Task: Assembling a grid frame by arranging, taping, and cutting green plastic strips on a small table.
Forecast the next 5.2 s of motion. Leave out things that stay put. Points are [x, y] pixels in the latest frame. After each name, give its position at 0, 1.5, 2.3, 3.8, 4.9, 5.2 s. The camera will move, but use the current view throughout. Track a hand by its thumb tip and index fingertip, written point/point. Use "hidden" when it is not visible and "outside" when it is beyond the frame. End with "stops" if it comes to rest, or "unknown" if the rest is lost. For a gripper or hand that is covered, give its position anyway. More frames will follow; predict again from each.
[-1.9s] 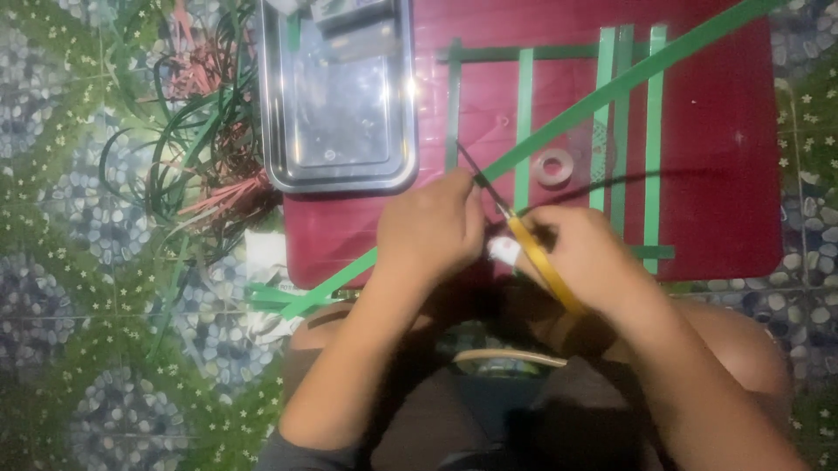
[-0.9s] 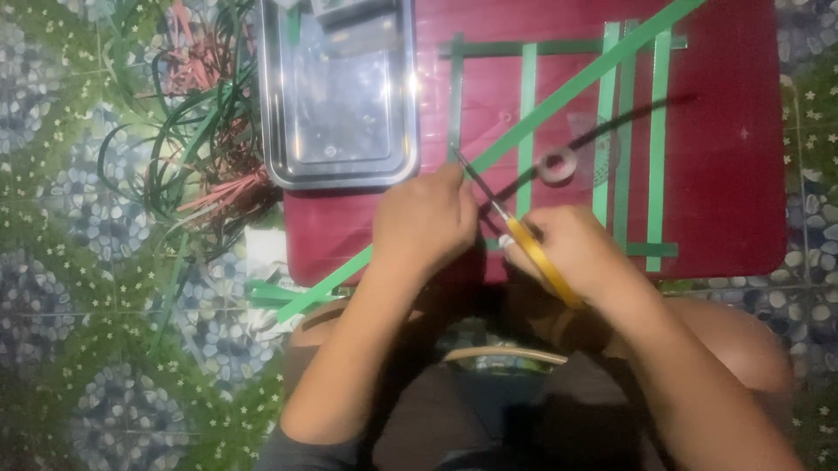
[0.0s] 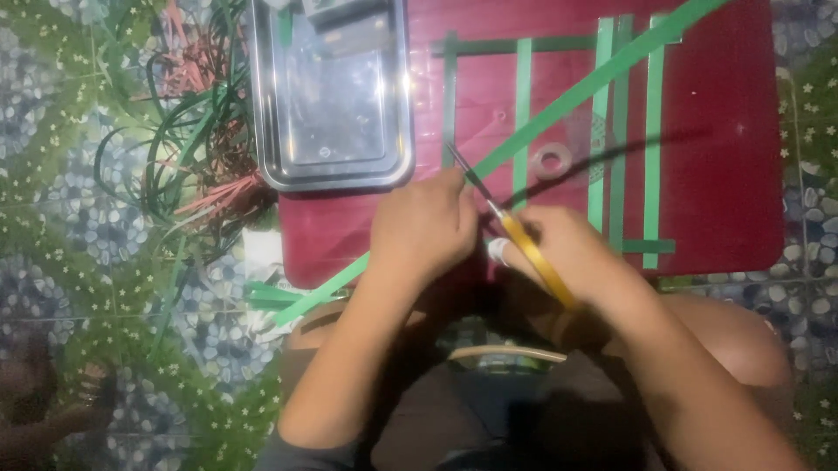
left hand: [473, 196]/[457, 206] [456, 193]/[451, 202] [465, 196]/[456, 208] [465, 196]/[459, 211] [457, 192]/[453, 203] [466, 198]/[460, 208]
right hand: [496, 248]/[506, 245] [493, 244]/[512, 262] [492, 251]/[515, 268] [492, 250]/[506, 268] [492, 253]/[509, 266] [490, 250]/[503, 258]

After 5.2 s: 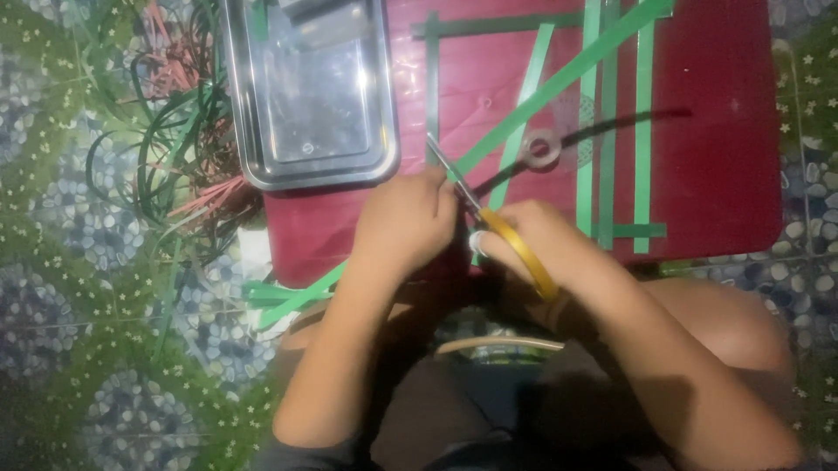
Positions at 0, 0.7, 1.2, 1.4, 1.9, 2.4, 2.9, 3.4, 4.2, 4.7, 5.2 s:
yellow-handled scissors: [487, 216] [486, 219] [495, 213] [519, 188] [647, 117] [654, 117] [713, 101] stops
long green plastic strip: [547, 93] [545, 93] [553, 71] [553, 71] [553, 71] [553, 71] [553, 71] [579, 62] [669, 103] [640, 62] [445, 59]
green plastic strip offcut: hidden hidden [308, 251] [335, 245] [354, 214] [398, 200] [363, 206] [370, 247] stops
left hand: [452, 191]/[447, 201] [445, 187]/[443, 198] [417, 174]/[416, 178] [449, 185]/[447, 174] [461, 193]/[473, 178] [512, 220]/[533, 188] [462, 206]/[466, 194] [457, 123]/[469, 110] [486, 179]/[483, 150] [510, 204]/[510, 182] [469, 172]/[454, 135]
right hand: [480, 242]/[494, 250] [482, 244]/[495, 258] [490, 248]/[509, 253] [510, 221]/[518, 211] [633, 149]/[670, 147] [669, 146]/[689, 108] [686, 148]/[734, 140] [681, 101]/[672, 91] [571, 123]/[559, 123] [561, 125]/[570, 118] [612, 130]/[625, 95]

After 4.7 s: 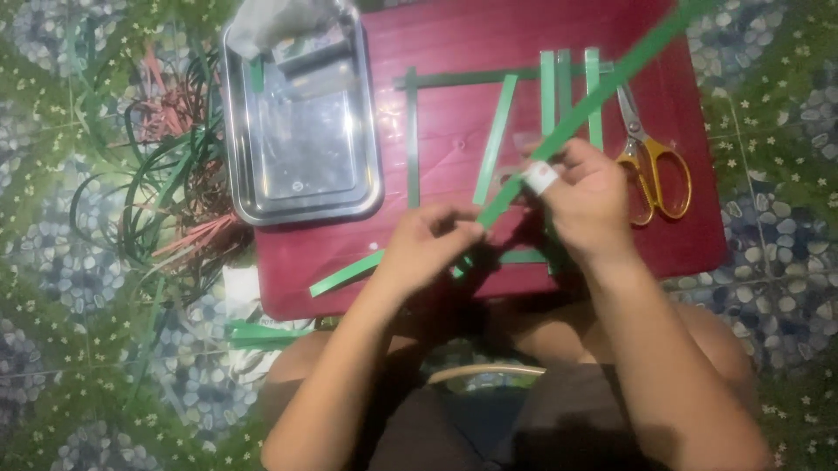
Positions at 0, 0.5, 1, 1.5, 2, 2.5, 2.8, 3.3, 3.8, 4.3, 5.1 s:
long green plastic strip: [583, 111] [420, 109] [436, 131] [438, 131] [437, 129] [440, 129] [442, 130] [458, 118] stops
clear plastic protractor: [528, 141] [528, 141] [537, 164] [527, 160] [529, 158] [498, 170] [463, 181] [469, 190] [475, 190] [477, 188] [482, 187]
light green plastic strip: [547, 111] [547, 111] [547, 111] [547, 159] [547, 158] [558, 156] stops
darker green plastic strip: [566, 99] [566, 99] [566, 99] [559, 151] [558, 152] [567, 155] stops
left hand: [483, 233]/[482, 214] [445, 206]/[431, 173] [446, 201]/[440, 177] [447, 204]/[443, 179] [448, 205]/[444, 179] [449, 200]/[441, 173] [448, 199]/[446, 169] [461, 203]/[460, 171] [464, 208]/[463, 183] stops
right hand: [523, 164]/[531, 158] [569, 167]/[577, 138] [554, 184]/[573, 140] [546, 184]/[568, 142] [544, 176]/[569, 138] [518, 171]/[528, 159] [481, 200]/[492, 178] [481, 206]/[489, 178] [468, 208]/[470, 187] [469, 201]/[470, 196] [468, 199]/[472, 194]

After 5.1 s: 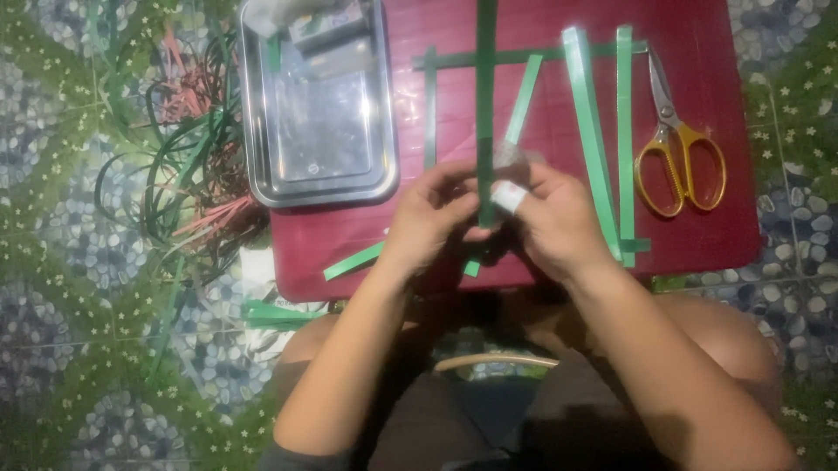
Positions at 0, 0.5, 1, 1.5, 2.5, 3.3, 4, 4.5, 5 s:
long green plastic strip: [484, 98] [478, 97] [432, 114] [424, 117] [508, 127] [511, 126] [475, 172] [453, 197] [450, 199]
clear plastic protractor: [504, 167] [502, 169] [481, 199] [477, 199] [529, 150] [529, 145] [500, 180] [475, 198] [472, 199]
left hand: [481, 196]/[481, 164] [483, 198]/[482, 168] [455, 178]/[455, 176] [444, 176]/[444, 182] [495, 211]/[496, 208] [495, 208]/[496, 205] [462, 178]/[466, 156] [436, 180]/[435, 187] [438, 179]/[436, 188]
right hand: [487, 183]/[491, 179] [486, 190]/[488, 184] [469, 215]/[468, 200] [464, 217]/[464, 204] [513, 167]/[522, 156] [515, 160]/[518, 165] [488, 190]/[490, 192] [467, 213]/[469, 206] [469, 214]/[472, 205]

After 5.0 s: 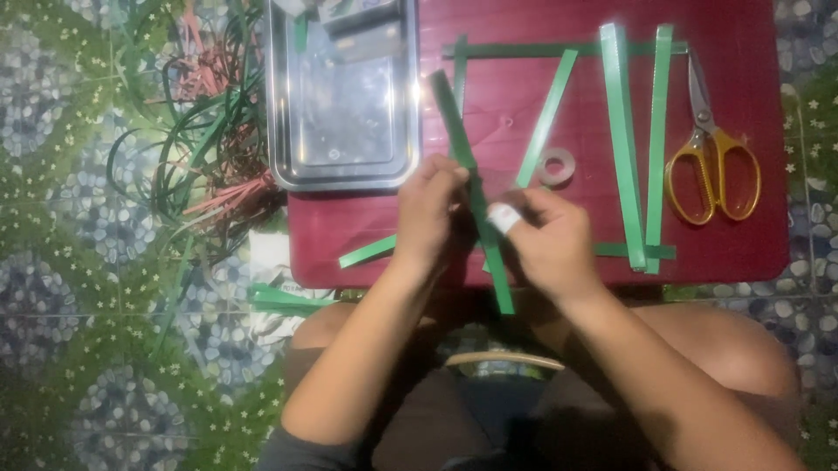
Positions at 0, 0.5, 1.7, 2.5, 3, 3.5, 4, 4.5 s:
long green plastic strip: [475, 192] [513, 226] [522, 225] [522, 227] [520, 227] [511, 221] [523, 235] [532, 245]
clear plastic protractor: [498, 194] [580, 141] [567, 141] [568, 139] [566, 139] [595, 139] hidden hidden
left hand: [464, 171]/[461, 180] [509, 208]/[510, 205] [515, 209]/[515, 209] [517, 207]/[517, 206] [517, 208]/[517, 206] [511, 200]/[510, 197] [528, 217]/[526, 210] [531, 231]/[538, 225]
right hand: [494, 209]/[497, 199] [571, 154]/[573, 160] [551, 163]/[550, 166] [553, 159]/[551, 162] [552, 161]/[552, 163] [600, 148]/[610, 114] [599, 147]/[601, 117] [617, 146]/[600, 146]

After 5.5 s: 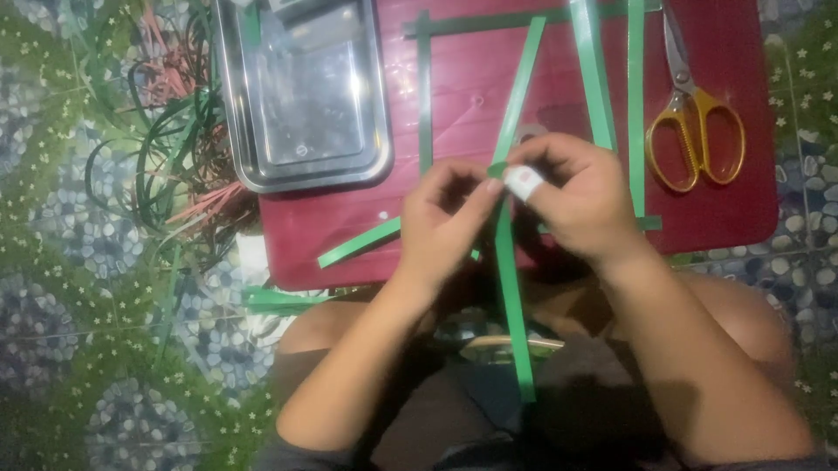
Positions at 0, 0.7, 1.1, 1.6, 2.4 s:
long green plastic strip: [507, 262] [514, 260] [514, 262] [508, 220] [473, 177]
left hand: [496, 183]/[488, 175] [496, 187]/[490, 181] [495, 185]/[489, 180] [461, 158]/[457, 156] [438, 144]/[440, 126]
right hand: [508, 175]/[500, 164] [508, 171]/[505, 171] [507, 170]/[501, 172] [508, 177]/[489, 178] [494, 193]/[484, 192]

